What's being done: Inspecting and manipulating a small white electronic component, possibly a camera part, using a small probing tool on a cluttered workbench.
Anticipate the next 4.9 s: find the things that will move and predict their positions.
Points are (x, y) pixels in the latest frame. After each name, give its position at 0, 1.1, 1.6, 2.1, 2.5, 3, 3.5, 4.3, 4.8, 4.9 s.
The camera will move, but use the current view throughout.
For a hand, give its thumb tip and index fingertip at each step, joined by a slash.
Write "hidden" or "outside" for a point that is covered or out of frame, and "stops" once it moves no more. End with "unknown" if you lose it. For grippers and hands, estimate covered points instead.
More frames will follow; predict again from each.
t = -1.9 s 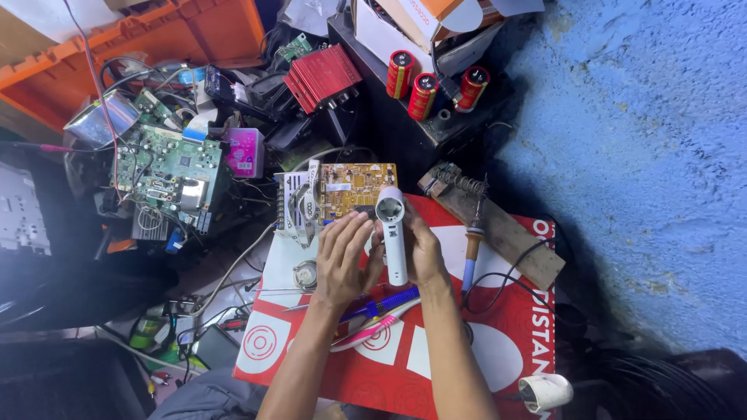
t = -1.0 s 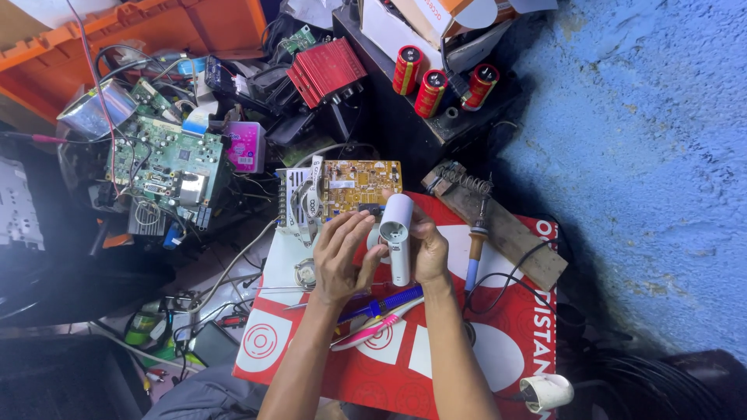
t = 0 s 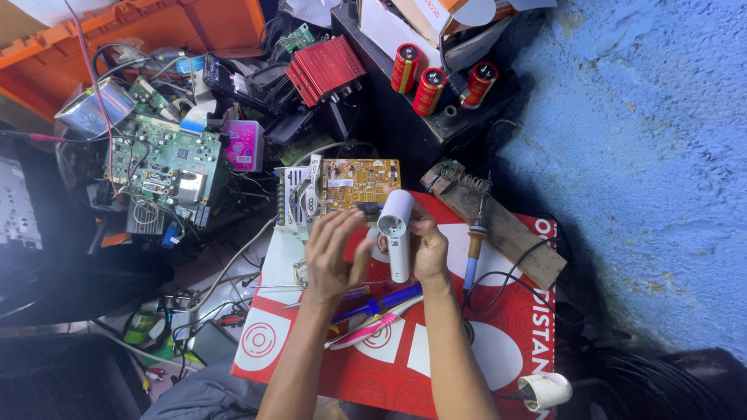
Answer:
white handheld mini fan: (397, 234) (395, 225) (393, 212) (382, 225) (382, 227) (377, 236) (380, 238) (388, 245) (392, 237) (392, 235)
left hand: (373, 238)/(366, 215) (354, 231)/(344, 230) (387, 224)/(383, 201) (369, 236)/(370, 205) (362, 235)/(371, 208) (367, 236)/(392, 223) (371, 235)/(397, 239) (376, 234)/(393, 257) (365, 231)/(363, 204) (366, 232)/(364, 203)
right hand: (407, 227)/(388, 187) (409, 213)/(399, 193) (410, 216)/(412, 182) (404, 220)/(404, 194) (405, 220)/(405, 196) (393, 221)/(402, 194) (399, 226)/(404, 194) (394, 230)/(401, 203) (383, 228)/(394, 192) (384, 229)/(396, 188)

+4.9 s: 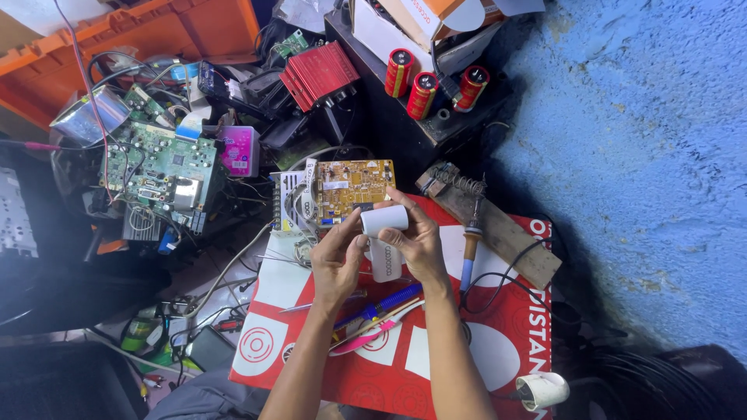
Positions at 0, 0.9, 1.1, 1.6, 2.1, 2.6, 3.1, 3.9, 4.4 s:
left hand: (359, 236)/(356, 208) (363, 237)/(359, 210) (363, 238)/(359, 211) (389, 250)/(384, 222) (381, 251)/(388, 232) (382, 255)/(391, 239) (386, 261)/(390, 240) (386, 258)/(381, 233) (386, 259)/(384, 233)
right hand: (376, 233)/(388, 193) (379, 232)/(391, 188) (379, 231)/(389, 189) (411, 216)/(400, 191) (422, 215)/(397, 183) (428, 219)/(396, 187) (416, 222)/(395, 187) (393, 222)/(399, 193) (396, 222)/(399, 194)

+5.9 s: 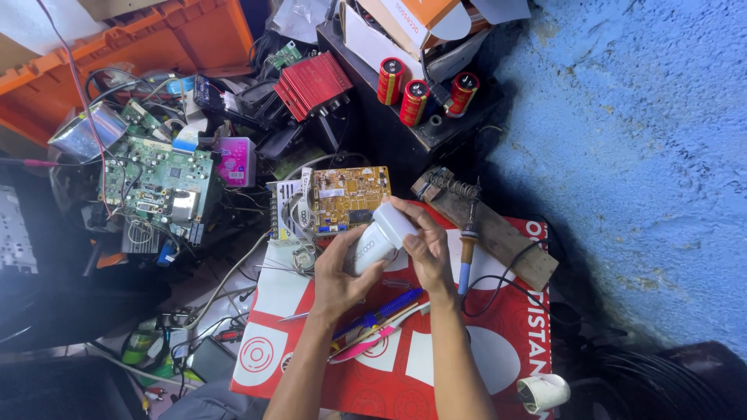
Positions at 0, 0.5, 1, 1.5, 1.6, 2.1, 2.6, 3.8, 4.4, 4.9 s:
white handheld mini fan: (381, 239) (381, 241) (380, 239) (383, 241) (380, 239) (375, 240) (375, 239) (371, 237) (370, 238) (366, 246)
left hand: (388, 262)/(367, 226) (388, 261)/(370, 227) (387, 257)/(368, 225) (387, 258)/(374, 224) (383, 258)/(341, 212) (357, 245)/(349, 220) (358, 247)/(347, 219) (355, 244)/(338, 211) (354, 245)/(337, 209) (352, 242)/(342, 231)
right hand: (406, 237)/(393, 197) (400, 223)/(394, 199) (401, 221)/(395, 192) (401, 220)/(393, 215) (414, 215)/(400, 210) (412, 214)/(398, 214) (411, 217)/(398, 212) (408, 217)/(396, 211) (409, 217)/(393, 214) (403, 220)/(386, 221)

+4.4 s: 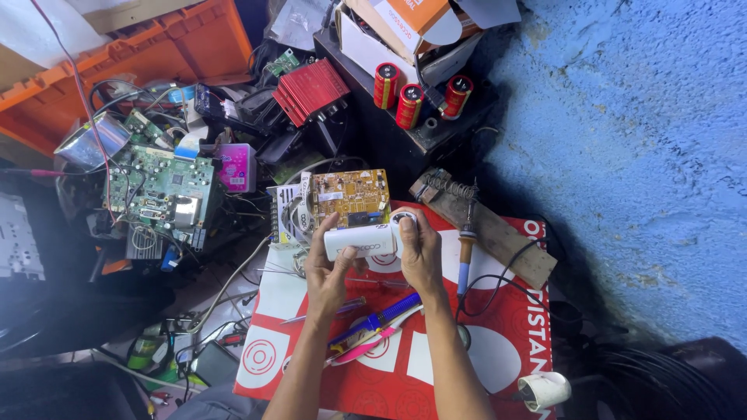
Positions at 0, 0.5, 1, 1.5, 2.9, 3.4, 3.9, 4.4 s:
white handheld mini fan: (368, 240) (363, 249) (364, 250) (365, 249) (366, 249) (365, 248) (378, 251) (381, 255)
left hand: (352, 248)/(335, 213) (350, 245)/(340, 234) (353, 246)/(344, 239) (356, 247)/(346, 239) (356, 246)/(347, 238) (355, 247)/(345, 238) (378, 267)/(358, 248) (387, 273)/(379, 247)
right hand: (405, 219)/(390, 216) (399, 222)/(383, 224) (402, 220)/(385, 227) (401, 219)/(388, 224) (401, 220)/(387, 226) (399, 220)/(384, 224) (407, 223)/(390, 229) (419, 222)/(397, 239)

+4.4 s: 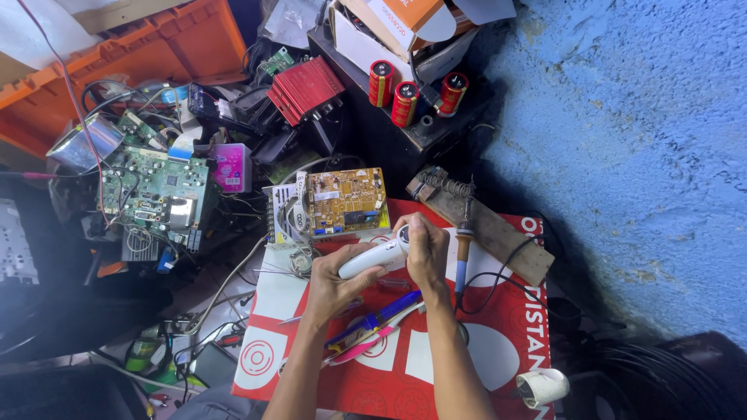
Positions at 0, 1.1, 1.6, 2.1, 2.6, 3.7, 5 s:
white handheld mini fan: (378, 254) (382, 253) (384, 253) (382, 254) (382, 255) (377, 250) (384, 227)
left hand: (384, 272)/(375, 246) (386, 271)/(379, 247) (388, 272)/(381, 249) (388, 273)/(380, 248) (388, 275)/(379, 250) (380, 268)/(371, 246) (386, 248)/(387, 237)
right hand: (415, 221)/(394, 238) (423, 217)/(395, 232) (425, 218)/(396, 232) (426, 218)/(395, 233) (426, 218)/(396, 238) (436, 217)/(384, 220) (435, 221)/(398, 175)

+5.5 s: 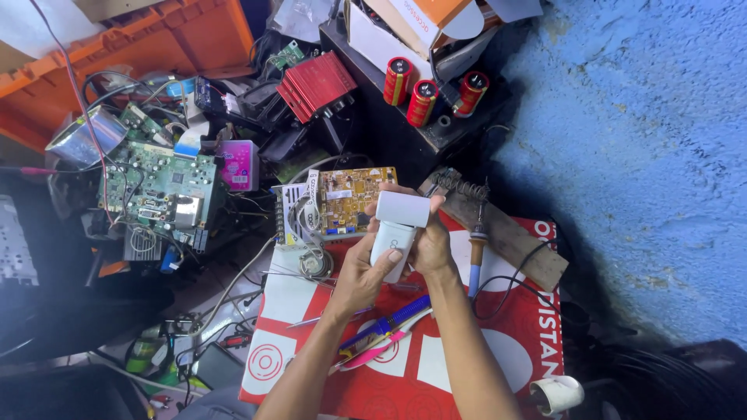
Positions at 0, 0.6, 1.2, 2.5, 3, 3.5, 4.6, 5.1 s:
white handheld mini fan: (396, 234) (395, 237) (395, 236) (379, 241) (379, 244) (377, 249) (379, 268) (379, 268)
left hand: (403, 249)/(403, 249) (408, 253)/(410, 258) (408, 253)/(407, 255) (370, 239)/(369, 207) (371, 238)/(370, 220) (390, 257)/(377, 234) (374, 242)/(372, 236) (375, 242)/(373, 235)
right hand: (443, 197)/(384, 182) (446, 203)/(381, 184) (443, 201)/(383, 186) (370, 262)/(375, 213) (366, 261)/(375, 204) (367, 276)/(379, 251) (381, 240)/(360, 278) (379, 243)/(363, 285)

